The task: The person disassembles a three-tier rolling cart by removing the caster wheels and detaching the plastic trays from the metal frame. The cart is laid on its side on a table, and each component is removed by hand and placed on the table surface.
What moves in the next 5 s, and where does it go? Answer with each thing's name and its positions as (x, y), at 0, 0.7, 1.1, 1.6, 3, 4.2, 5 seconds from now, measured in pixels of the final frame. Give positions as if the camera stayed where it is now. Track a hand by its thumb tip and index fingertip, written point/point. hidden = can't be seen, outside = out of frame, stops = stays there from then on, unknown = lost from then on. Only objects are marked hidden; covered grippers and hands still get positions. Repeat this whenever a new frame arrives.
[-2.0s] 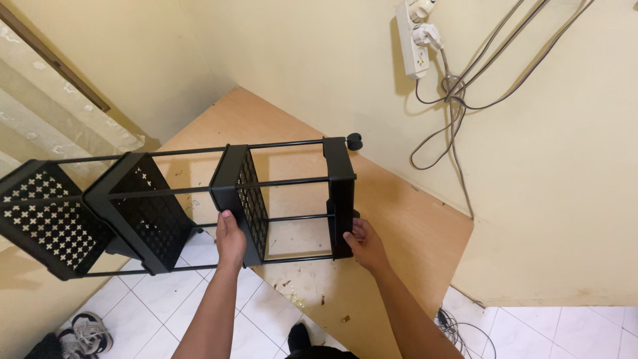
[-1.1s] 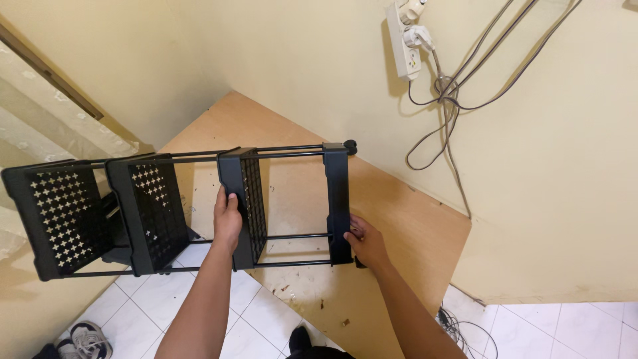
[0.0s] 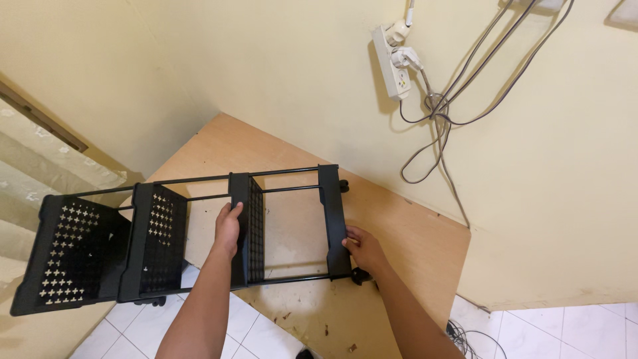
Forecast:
black tiered cart: (204, 235) (209, 234) (207, 237) (211, 238) (201, 254) (185, 249) (188, 236)
black caster wheel: (359, 276) (360, 276) (360, 277) hidden hidden (364, 268) (361, 252)
black caster wheel: hidden (366, 268) (367, 265) (368, 267) (370, 239) (355, 192) (357, 185)
black caster wheel: (344, 185) (345, 186) (345, 187) (347, 190) (348, 206) hidden (350, 267)
left hand: (239, 203)/(232, 202) (246, 226)/(228, 216) (218, 291)/(217, 293) (227, 294)/(235, 284) (214, 265)/(218, 258) (189, 202)/(199, 204) (238, 202)/(209, 191)
right hand: (345, 241)/(343, 227) (346, 237)/(346, 224) (356, 242)/(352, 236) (371, 278)/(361, 268) (358, 282)/(355, 258) (360, 247)/(348, 233) (364, 229)/(349, 219)

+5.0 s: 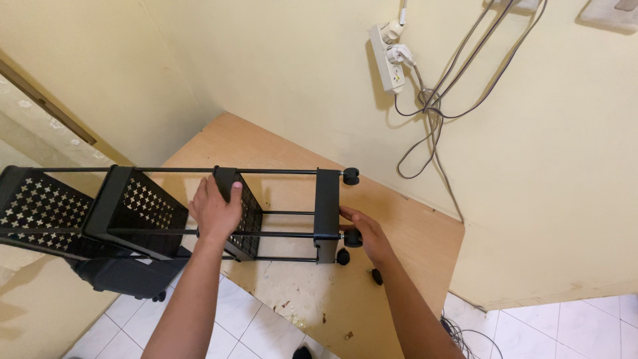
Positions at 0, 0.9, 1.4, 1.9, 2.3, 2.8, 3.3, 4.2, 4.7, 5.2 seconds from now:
black caster wheel: (352, 237) (349, 240) (347, 239) (350, 241) (350, 239) (351, 237) (355, 238) (354, 244) (367, 247) (371, 265)
left hand: (237, 186)/(211, 176) (326, 223)/(328, 196) (327, 226)/(327, 195) (330, 226)/(330, 194) stops
right hand: (356, 215)/(342, 207) (347, 245)/(345, 232) (343, 245)/(341, 234) (345, 246)/(342, 239) (344, 244)/(344, 238) (346, 243)/(345, 235) (346, 243)/(348, 235) (349, 236)/(347, 235) (362, 236)/(361, 238) (368, 272)/(367, 260)

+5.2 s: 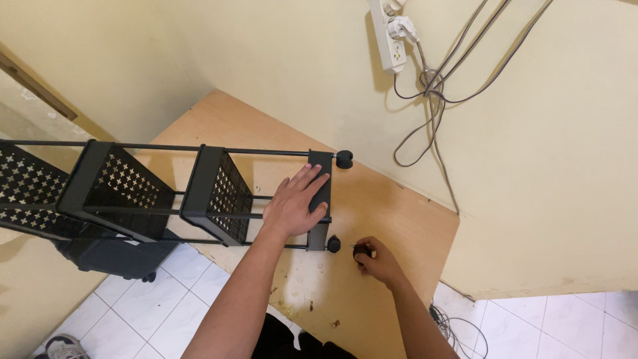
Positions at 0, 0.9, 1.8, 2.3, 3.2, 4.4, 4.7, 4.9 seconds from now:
black caster wheel: (362, 251) (363, 280) stops
black caster wheel: (344, 160) (344, 160) (344, 160) (338, 173) (341, 171) (340, 172) (343, 169) (339, 174)
left hand: (323, 207)/(325, 175) (324, 208)/(325, 177) (327, 213)/(318, 169) (324, 198)/(312, 161) (325, 197)/(315, 161) stops
right hand: (359, 257)/(359, 246) (362, 284)/(374, 274) (337, 184)/(348, 161) (329, 172)/(332, 164) (332, 173)/(337, 166) (339, 161)/(336, 170) (338, 160)/(337, 168) (341, 161)/(337, 175)

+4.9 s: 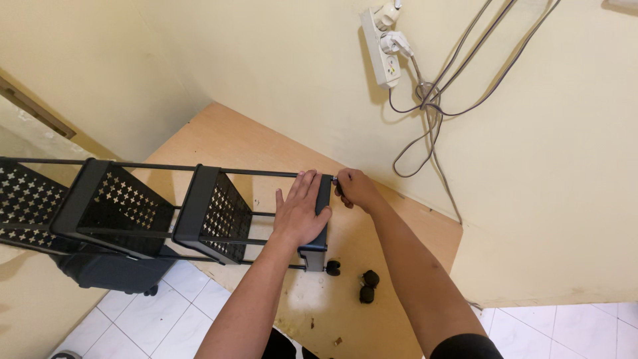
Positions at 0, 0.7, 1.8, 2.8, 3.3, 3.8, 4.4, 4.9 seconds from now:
black tiered cart: (170, 212) (170, 214) (171, 213) (175, 217) (170, 217) (176, 214) (180, 209) (166, 185)
black caster wheel: (340, 185) (340, 184) (391, 263) stops
left hand: (327, 211)/(316, 172) (326, 211)/(316, 173) (325, 210)/(314, 172) (329, 202)/(318, 176) (306, 226)/(301, 210) (167, 263)/(157, 264) (115, 240)/(124, 235) (105, 190)/(118, 182)
right hand: (341, 172)/(338, 187) (339, 172)/(338, 183) (385, 267)/(397, 255) (368, 259)/(374, 244) (311, 265)/(326, 238) (309, 261)/(329, 246) (317, 256)/(340, 245) (308, 236)/(329, 236)

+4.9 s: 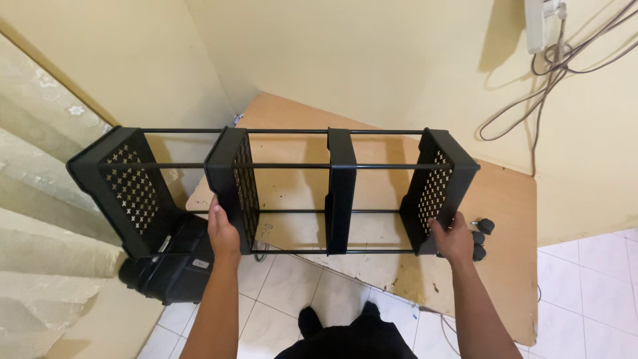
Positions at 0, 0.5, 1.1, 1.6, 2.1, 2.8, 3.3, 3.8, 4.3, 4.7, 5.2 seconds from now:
black tiered cart: (282, 191) (284, 181) (283, 167) (281, 164) (276, 161) (288, 167) (280, 151) (266, 141) (272, 130) (273, 130) (276, 133)
black caster wheel: hidden (445, 268) (427, 276) (430, 269) (426, 275) (430, 269) (455, 215) (459, 180) (463, 153) (457, 155) (471, 145)
left hand: (215, 206)/(217, 195) (221, 155)/(223, 148) (238, 125)/(238, 130) (247, 125)/(244, 128) (282, 216)/(280, 224) (322, 232)/(309, 220) (328, 179)/(305, 177) (326, 146)/(308, 140) (328, 152)/(306, 119) (325, 147)/(302, 116) (344, 134)/(314, 111)
right hand: (431, 221)/(447, 218) (426, 216)/(444, 218) (410, 213)/(426, 225) (431, 219)/(428, 222) (427, 283)/(423, 275) (396, 268)/(403, 266) (411, 238)/(423, 233) (419, 215)/(422, 213) (428, 203)/(429, 199) (422, 202)/(425, 197) (444, 194)/(439, 187)

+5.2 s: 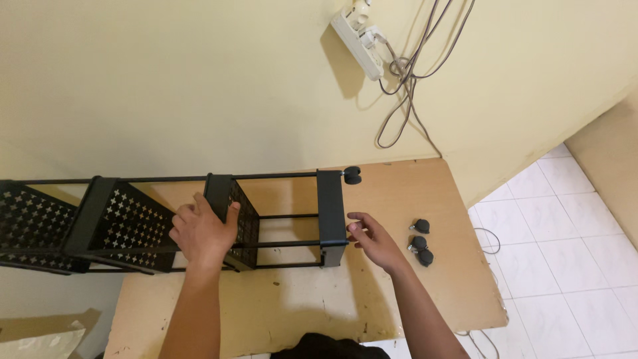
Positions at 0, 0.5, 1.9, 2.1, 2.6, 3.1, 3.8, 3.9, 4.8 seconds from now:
black tiered cart: (175, 223) (185, 221) (186, 219) (186, 220) (187, 219) stops
black caster wheel: (352, 176) (353, 175) (355, 178) (355, 182) (355, 180) (354, 179) (353, 185) (353, 184) (394, 237)
left hand: (236, 207)/(198, 195) (345, 194)/(332, 161) stops
right hand: (351, 225)/(349, 216) (354, 179)/(361, 158) (350, 184)/(351, 171) (352, 177)/(346, 175) (351, 181)/(349, 175) (351, 180)/(349, 173) (353, 172)/(347, 180) (352, 174)/(347, 179) (391, 240)/(394, 237)

